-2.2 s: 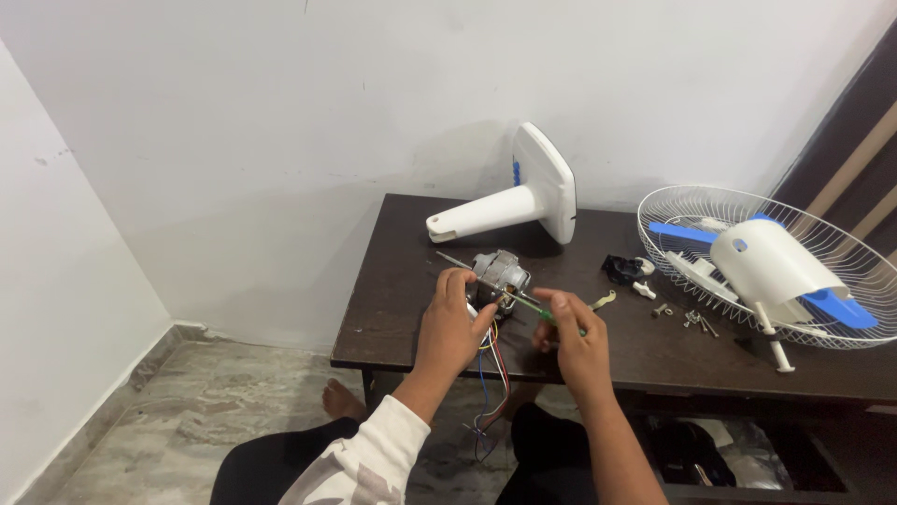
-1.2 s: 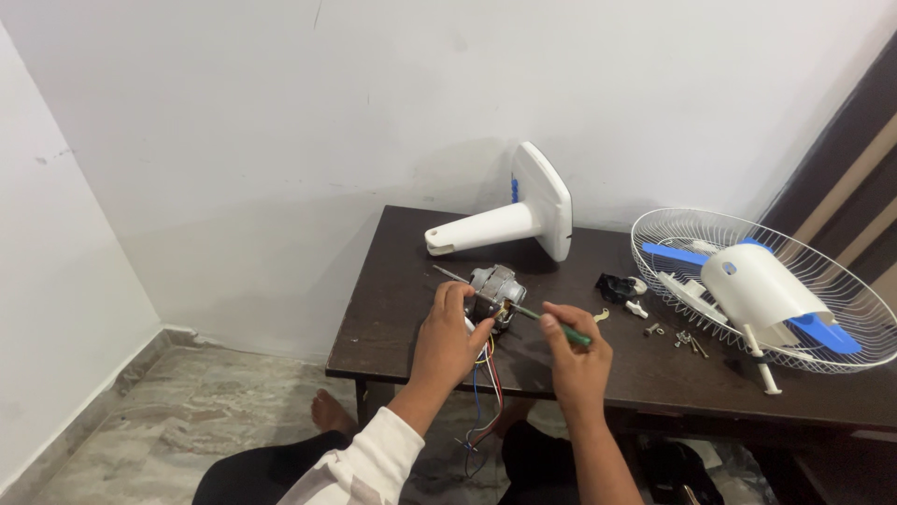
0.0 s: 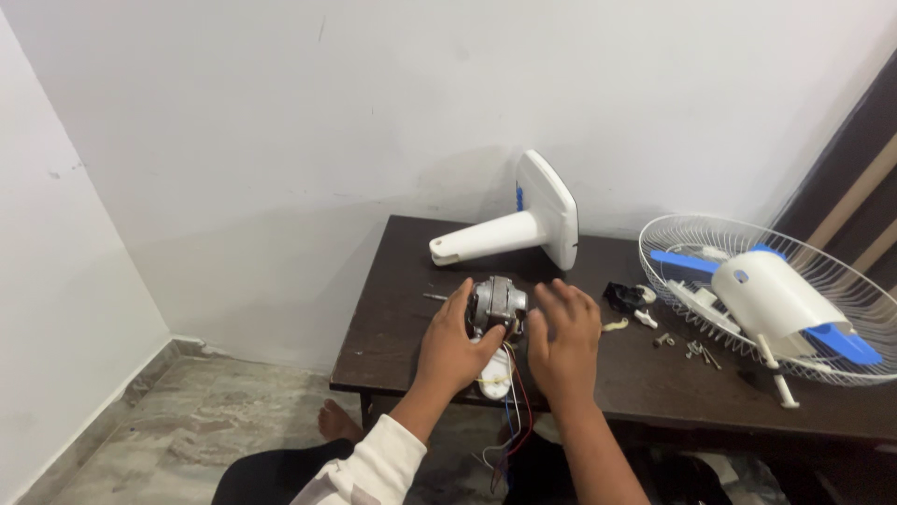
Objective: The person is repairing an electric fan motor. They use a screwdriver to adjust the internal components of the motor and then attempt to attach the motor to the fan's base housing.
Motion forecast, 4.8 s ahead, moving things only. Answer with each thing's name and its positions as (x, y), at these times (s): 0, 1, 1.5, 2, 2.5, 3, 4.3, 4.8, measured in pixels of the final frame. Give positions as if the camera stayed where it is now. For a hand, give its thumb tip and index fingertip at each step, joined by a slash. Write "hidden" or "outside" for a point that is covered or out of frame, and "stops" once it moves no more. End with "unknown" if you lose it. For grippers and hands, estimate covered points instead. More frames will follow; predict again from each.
right hand: (537, 318)/(542, 293) (519, 319)/(524, 314) (520, 319)/(525, 315) stops

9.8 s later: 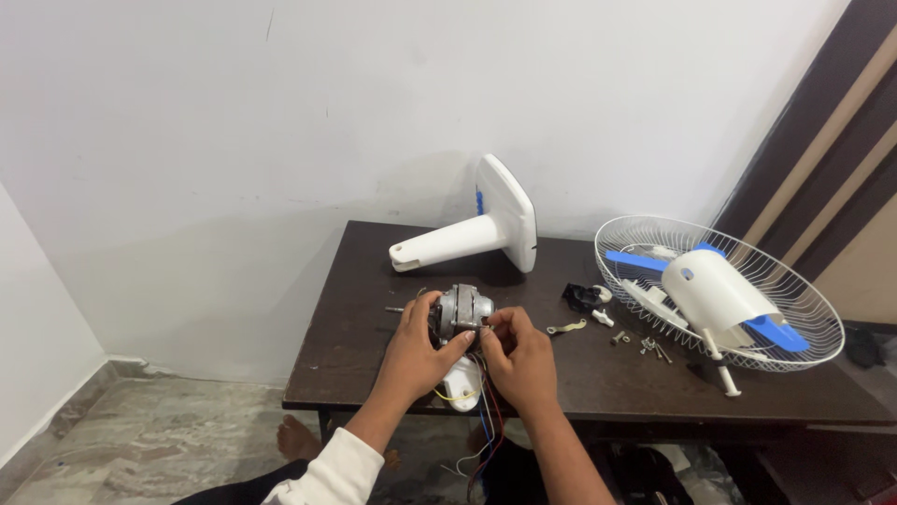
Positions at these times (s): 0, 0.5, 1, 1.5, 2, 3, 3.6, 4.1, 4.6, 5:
long metal bolt: hidden (482, 330) (485, 329) (488, 328) (489, 328) (670, 347) (676, 355) (682, 362) stops
left hand: (469, 337)/(434, 293) (467, 338)/(433, 295) (476, 347)/(435, 300) (478, 337)/(434, 299) (476, 337)/(432, 301) (478, 340)/(437, 304) (453, 287)/(427, 276) (463, 232)/(458, 217) (546, 224)/(524, 201) outside
right hand: (487, 329)/(493, 325) (490, 329)/(491, 331) (487, 332)/(488, 334) (490, 329)/(495, 324) (493, 326)/(493, 330) (669, 353)/(675, 350) (650, 341)/(665, 326) (299, 469)/(248, 427) outside/(383, 482) (528, 318)/(529, 304)

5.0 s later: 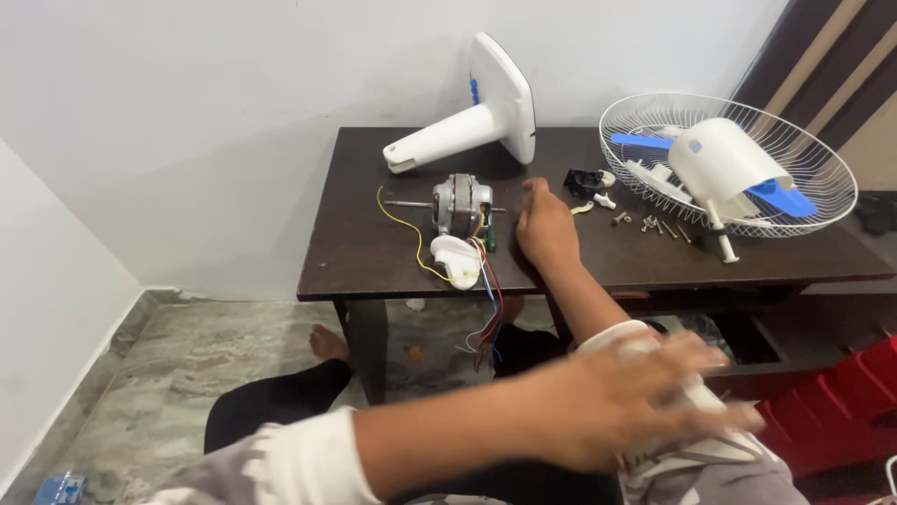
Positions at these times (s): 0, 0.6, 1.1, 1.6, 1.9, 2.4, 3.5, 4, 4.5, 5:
left hand: (648, 453)/(750, 421) (692, 454)/(739, 428) (487, 251)/(463, 211) (459, 238)/(393, 190) (446, 235)/(408, 189) (449, 244)/(415, 200) (452, 247)/(422, 207) (439, 238)/(409, 200) (440, 237)/(407, 200) (433, 230)/(405, 198)
right hand: (528, 205)/(529, 191) (525, 207)/(526, 192) (511, 203)/(519, 201) (498, 214)/(499, 178) (479, 222)/(495, 179) (471, 236)/(494, 187) (478, 219)/(494, 202) (484, 218)/(500, 203) (480, 215)/(497, 194) (470, 238)/(491, 199)

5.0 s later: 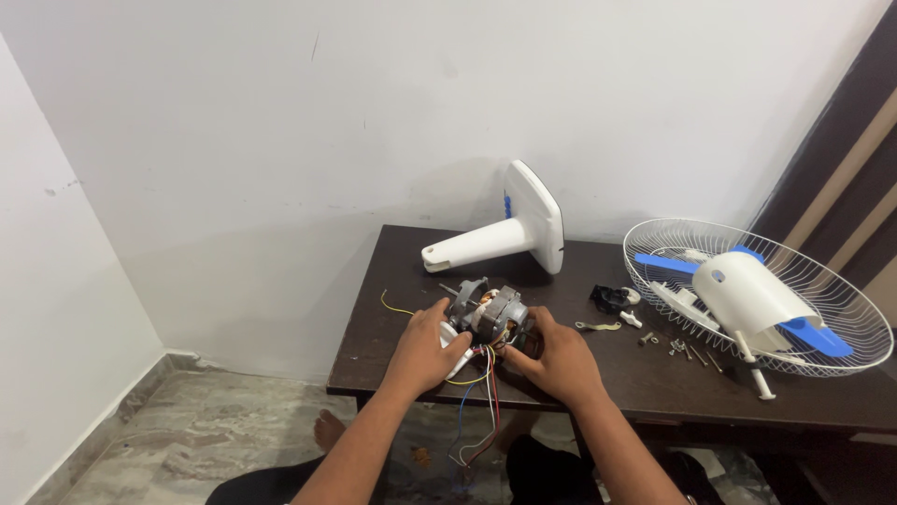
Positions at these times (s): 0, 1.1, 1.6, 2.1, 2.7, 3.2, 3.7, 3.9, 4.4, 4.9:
green-handled screwdriver: hidden hidden hidden (533, 343) (525, 302) (516, 284) (510, 278) (507, 277) stops
left hand: (466, 337)/(442, 301) (472, 319)/(455, 280) (465, 313)/(456, 282) (465, 313)/(459, 282) (457, 307)/(453, 274) (470, 310)/(467, 281) stops
right hand: (502, 350)/(525, 314) (505, 350)/(525, 322) (499, 365)/(531, 313) (529, 360)/(531, 309) (542, 308)/(540, 308) (526, 300)/(521, 296) (522, 291)/(516, 289) (518, 288)/(513, 290) (518, 288)/(511, 285) (515, 277)/(512, 281)

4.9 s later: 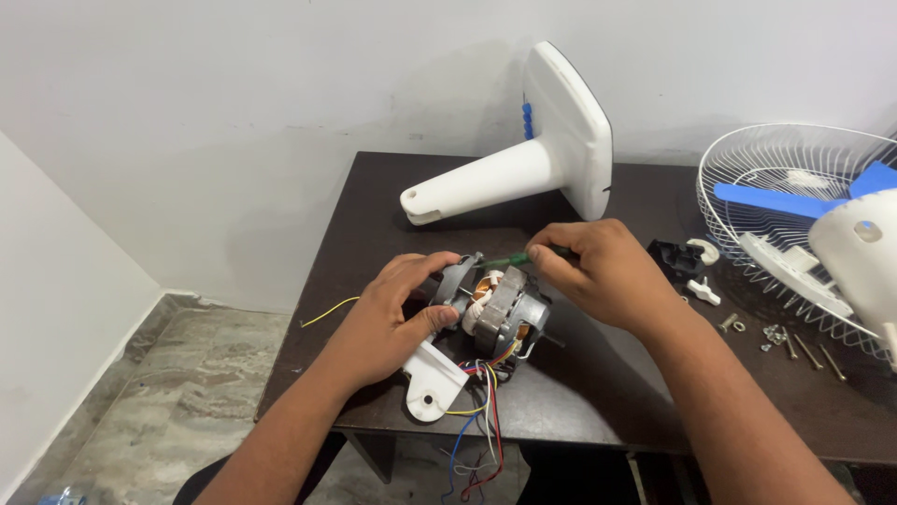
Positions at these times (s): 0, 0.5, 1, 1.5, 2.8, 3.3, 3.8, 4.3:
metal fan motor with white bracket and wires: (495, 311) (496, 309) (488, 302) (496, 309) (481, 317) (492, 320) (496, 328) (510, 331)
green-handled screwdriver: (519, 260) (511, 258) (500, 256) (607, 279) (525, 299) (529, 310) (581, 307) (608, 329)
left hand: (457, 315)/(454, 257) (459, 313)/(454, 256) (460, 318)/(449, 255) (458, 321)/(442, 278) (480, 366)/(455, 280) (498, 368)/(464, 270) (502, 376)/(491, 272) (509, 390)/(502, 285)
right hand: (537, 252)/(534, 254) (524, 248)/(528, 250) (504, 235)/(525, 257) (618, 289)/(596, 298) (532, 328)/(536, 320) (534, 335)/(537, 330) (573, 324)/(569, 320) (571, 303)/(578, 337)

